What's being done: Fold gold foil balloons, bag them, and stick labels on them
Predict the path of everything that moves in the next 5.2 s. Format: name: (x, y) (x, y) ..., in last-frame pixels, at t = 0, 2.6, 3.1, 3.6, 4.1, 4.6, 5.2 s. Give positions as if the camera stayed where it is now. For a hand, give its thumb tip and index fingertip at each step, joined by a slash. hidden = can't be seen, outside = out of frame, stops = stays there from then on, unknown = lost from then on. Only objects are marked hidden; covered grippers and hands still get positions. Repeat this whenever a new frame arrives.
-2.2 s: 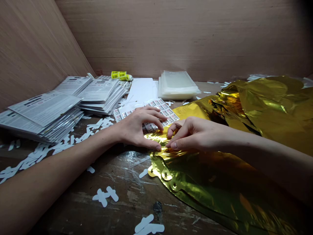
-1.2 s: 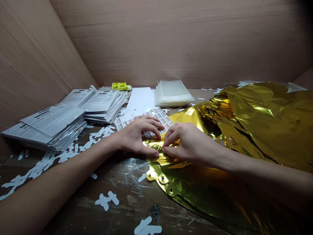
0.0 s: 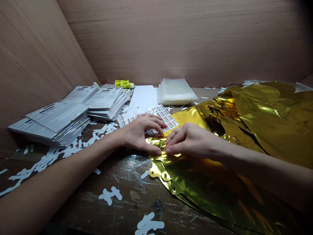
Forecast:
gold foil balloon: (230, 186) (230, 186) (230, 186) (230, 186) (230, 186) (231, 180) (235, 171)
right hand: (168, 151)/(168, 155) (164, 139)/(171, 147) (164, 140)/(171, 148) (169, 143)/(174, 149) (168, 148)/(173, 150) (182, 162)/(185, 158) (180, 174)/(188, 156)

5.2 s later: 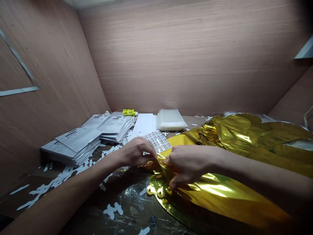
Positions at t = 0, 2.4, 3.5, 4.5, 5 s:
gold foil balloon: (218, 189) outside (303, 165) (312, 155) (303, 120)
left hand: (155, 159)/(158, 163) (161, 157)/(163, 157) (256, 161)/(258, 164) (259, 118)/(247, 122) (233, 115)/(228, 112)
right hand: (172, 189)/(179, 174) (282, 94)/(278, 95) outside outside outside

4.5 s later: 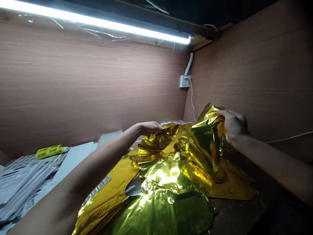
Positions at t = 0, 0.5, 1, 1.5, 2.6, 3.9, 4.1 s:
sheet of CE warning stickers: (99, 186) (99, 186) (99, 186) (76, 200) (81, 202) outside outside
gold foil balloon: (203, 144) (193, 124) (173, 145) stops
left hand: (168, 131)/(166, 135) (158, 131)/(155, 129) (82, 167)/(81, 168) (63, 215)/(57, 180) outside/(52, 202) (43, 232)/(45, 226) outside/(38, 227)
right hand: (218, 112)/(221, 116) (180, 123)/(180, 128) unknown

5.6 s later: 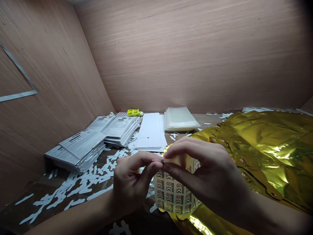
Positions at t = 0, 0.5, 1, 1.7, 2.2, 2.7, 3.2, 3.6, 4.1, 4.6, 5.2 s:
sheet of CE warning stickers: (175, 189) (176, 191) (177, 191) (182, 195) (188, 198) (192, 200) (197, 198) (199, 198) (224, 186) (233, 203) (231, 204)
left hand: (161, 162)/(163, 165) (163, 163)/(164, 163) (164, 161)/(169, 158) (164, 162)/(173, 158) (160, 162)/(170, 160) (160, 158)/(166, 154) (162, 157)/(171, 143) (161, 159)/(170, 155) (168, 160)/(168, 156) (173, 170)/(176, 166) (174, 172)/(177, 166)
right hand: (165, 164)/(166, 163) (169, 160)/(170, 167) (169, 160)/(169, 167) (170, 159)/(169, 166) (166, 157)/(167, 166) (169, 151)/(162, 153) (172, 150)/(166, 149) (171, 151)/(166, 150) (189, 148)/(185, 150) (190, 177)/(187, 162) (187, 181)/(184, 164)

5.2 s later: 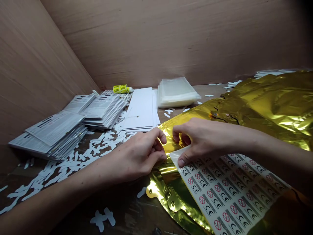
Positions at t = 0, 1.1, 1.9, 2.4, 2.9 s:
sheet of CE warning stickers: (230, 186) (223, 189) (220, 187) (218, 188) (248, 165)
left hand: (164, 154)/(167, 147) (163, 156)/(163, 153) (168, 166)/(169, 139) (164, 157)/(159, 133) (171, 153)/(160, 133)
right hand: (178, 163)/(176, 143) (177, 161)/(184, 149) (178, 168)/(180, 146) (178, 173)/(182, 148) (201, 131)/(197, 131)

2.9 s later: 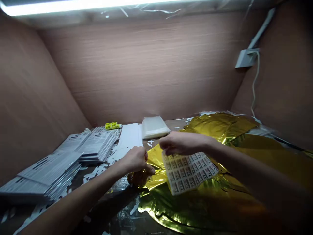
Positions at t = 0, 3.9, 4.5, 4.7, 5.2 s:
sheet of CE warning stickers: (188, 170) (213, 170) (165, 157) (161, 158) (161, 161)
left hand: (154, 173)/(147, 160) (160, 149)/(159, 158) (164, 154)/(156, 137) (160, 154)/(148, 130) (154, 149)/(154, 142)
right hand: (166, 155)/(166, 155) (204, 145)/(183, 125) (165, 145)/(158, 128) (161, 149)/(156, 136) (163, 138)/(166, 135)

